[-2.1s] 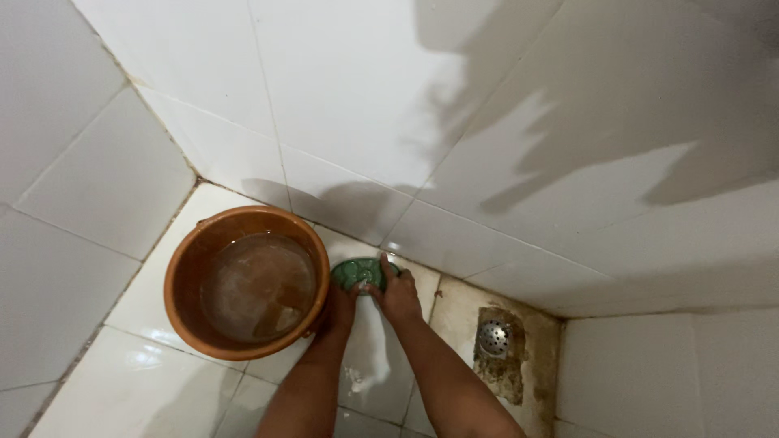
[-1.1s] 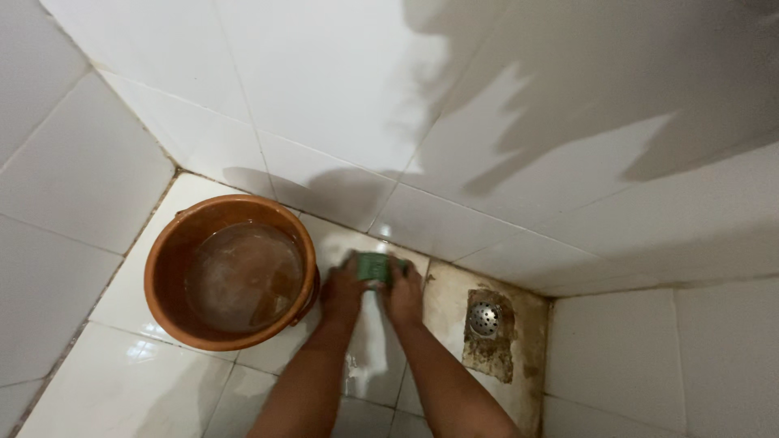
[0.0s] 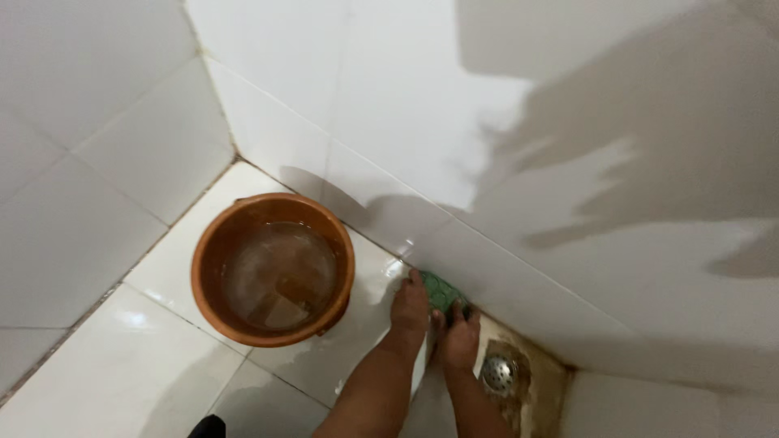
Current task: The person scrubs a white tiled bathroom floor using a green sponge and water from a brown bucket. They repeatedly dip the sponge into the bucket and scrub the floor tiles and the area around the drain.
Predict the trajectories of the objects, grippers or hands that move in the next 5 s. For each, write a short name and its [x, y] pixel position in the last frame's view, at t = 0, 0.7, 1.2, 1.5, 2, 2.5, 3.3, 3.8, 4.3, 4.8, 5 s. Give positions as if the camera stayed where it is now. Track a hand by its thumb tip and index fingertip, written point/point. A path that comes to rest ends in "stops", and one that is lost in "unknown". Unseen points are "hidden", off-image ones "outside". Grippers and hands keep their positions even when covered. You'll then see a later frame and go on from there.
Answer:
green oval scrub brush: [438, 293] [386, 261] [450, 308] [432, 291] [430, 289] [431, 291] [458, 307] [384, 264] [453, 299] [439, 308] [440, 305]
left hand: [418, 293]/[413, 275] [378, 266]/[358, 238] [439, 316]/[429, 282] [420, 302]/[406, 274] [409, 269]/[400, 280] [420, 304]/[409, 277] [448, 317]/[437, 283] [377, 273]/[357, 249] [441, 310]/[429, 278] [365, 233]/[372, 236] [265, 247]/[254, 255]
right hand: [438, 310]/[459, 301] [393, 266]/[411, 261] [456, 314]/[471, 314] [449, 293]/[457, 299] [428, 320]/[448, 297] [447, 298]/[460, 298] [455, 334]/[473, 310] [398, 292]/[403, 263] [450, 327]/[467, 304] [439, 326]/[463, 309] [439, 324]/[462, 307]

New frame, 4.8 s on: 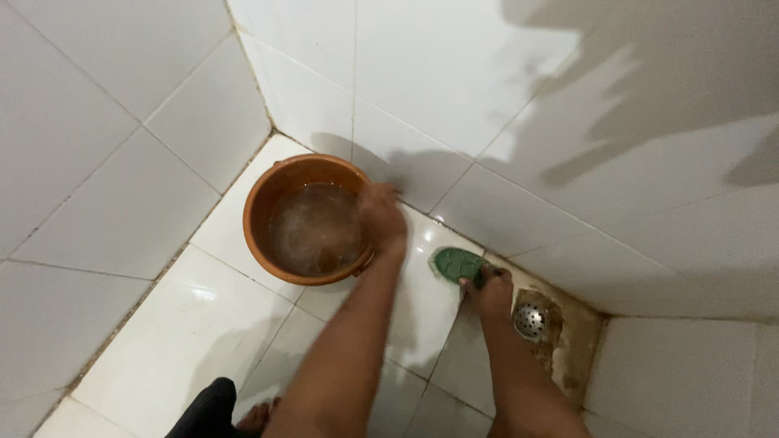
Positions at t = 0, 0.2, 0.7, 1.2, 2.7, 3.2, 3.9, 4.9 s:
green oval scrub brush: [461, 266] [462, 264] [460, 266] [463, 266] [414, 294] [376, 327] [379, 327] [357, 420]
left hand: [384, 190]/[391, 193] [296, 213]/[287, 222] [231, 100]/[259, 93] [287, 188]/[298, 184] [283, 219]/[297, 216] [380, 154]/[390, 157] [394, 197]/[411, 214] [488, 256]/[480, 248]
right hand: [461, 283]/[485, 268] [461, 281]/[483, 266] [459, 281]/[480, 265] [460, 281]/[481, 265] [401, 317]/[431, 279] [365, 352]/[386, 307] [363, 353]/[390, 310] [349, 411]/[354, 369]

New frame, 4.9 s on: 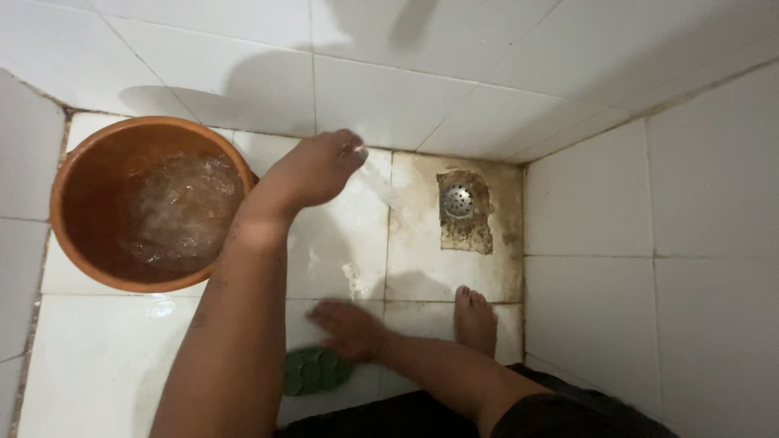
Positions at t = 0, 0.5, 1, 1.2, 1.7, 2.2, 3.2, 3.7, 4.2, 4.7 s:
green oval scrub brush: [314, 370] [314, 370] [327, 311] [398, 215] [369, 293] [367, 251] [369, 267] [379, 218] [370, 218] [367, 285]
left hand: [363, 150]/[358, 143] [351, 150]/[327, 130] [343, 193]/[340, 195] [391, 248]/[383, 239] [363, 296]/[354, 258] [384, 293]/[365, 240] [408, 276]/[371, 243] [415, 254]/[394, 210] [414, 250]/[384, 207] [401, 310]/[376, 256]
right hand: [322, 352]/[308, 316] [359, 270]/[373, 230] [323, 321]/[315, 303] [387, 239]/[397, 213] [369, 319]/[362, 296] [374, 278]/[362, 250] [368, 305]/[366, 263] [352, 267]/[362, 225] [362, 262]/[375, 222] [349, 344]/[372, 292]

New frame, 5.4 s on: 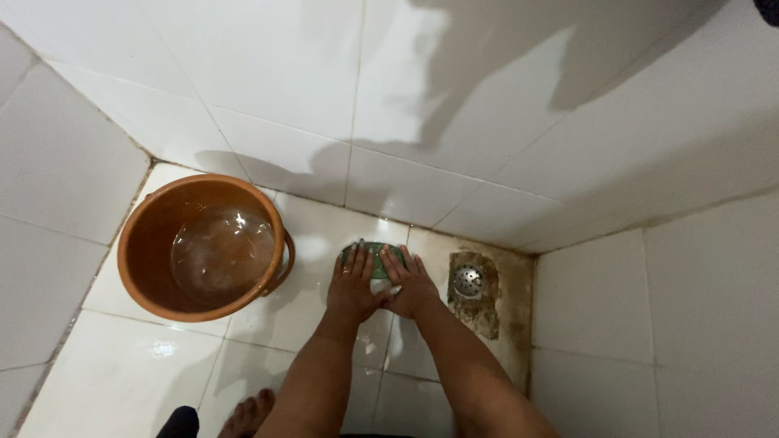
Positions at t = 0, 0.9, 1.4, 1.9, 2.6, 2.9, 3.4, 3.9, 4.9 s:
green oval scrub brush: [374, 260] [365, 319] [379, 265] [370, 298] [370, 281] [371, 246] [374, 289] [377, 303] [386, 311]
left hand: [393, 290]/[370, 250] [382, 359]/[369, 307] [400, 299]/[382, 256] [397, 338]/[375, 288] [393, 322]/[376, 272] [399, 277]/[374, 242] [398, 333]/[377, 284] [401, 343]/[381, 295] [404, 352]/[390, 302]
right hand: [373, 306]/[382, 254] [343, 376]/[379, 315] [364, 313]/[389, 262] [360, 352]/[370, 290] [356, 334]/[383, 277] [382, 290]/[383, 240] [371, 350]/[384, 286] [371, 361]/[387, 296] [371, 361]/[394, 304]

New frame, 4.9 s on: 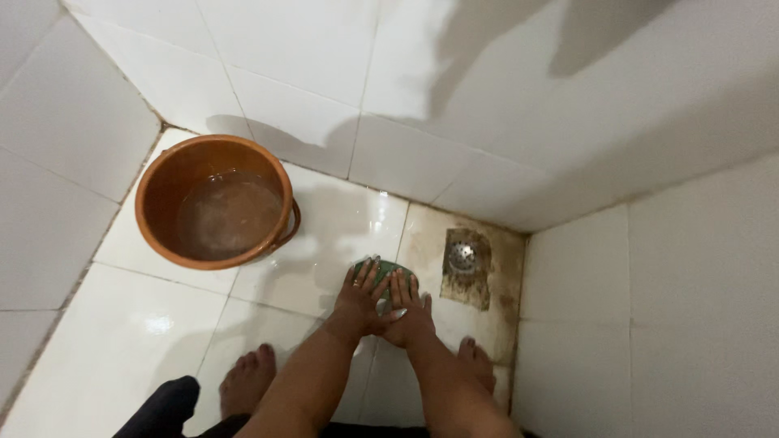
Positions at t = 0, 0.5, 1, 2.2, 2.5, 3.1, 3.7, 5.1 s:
green oval scrub brush: [385, 280] [386, 297] [386, 257] [401, 317] [396, 328] [402, 272] [398, 325] [395, 332]
left hand: [400, 317]/[388, 273] [402, 333]/[390, 288] [404, 285]/[389, 250] [403, 356]/[399, 299] [411, 379]/[395, 328] [415, 327]/[407, 271] [415, 387]/[401, 327] [410, 396]/[400, 335]
right hand: [370, 325]/[392, 274] [374, 343]/[395, 290] [381, 297]/[394, 251] [400, 347]/[410, 301] [401, 361]/[413, 323] [401, 304]/[417, 264] [398, 366]/[412, 320] [400, 384]/[406, 337]

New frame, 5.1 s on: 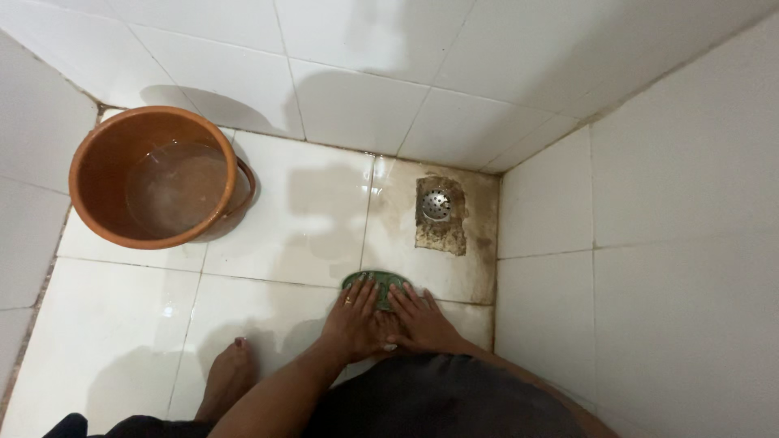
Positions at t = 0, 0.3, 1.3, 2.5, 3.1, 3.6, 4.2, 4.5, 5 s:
green oval scrub brush: [376, 291] [380, 272] [390, 270] [395, 232] [395, 284] [417, 246] [367, 286] [359, 295] [450, 305]
left hand: [395, 351]/[381, 293] [395, 331]/[382, 266] [404, 317]/[392, 259] [396, 291]/[393, 224] [400, 341]/[394, 278] [408, 303]/[420, 239] [379, 334]/[363, 281] [364, 349]/[352, 289] [446, 343]/[449, 300]
right hand: [387, 340]/[390, 294] [390, 321]/[395, 275] [391, 317]/[403, 273] [392, 278]/[408, 232] [399, 326]/[408, 287] [417, 285]/[432, 248] [373, 330]/[375, 287] [366, 337]/[365, 296] [441, 341]/[463, 309]

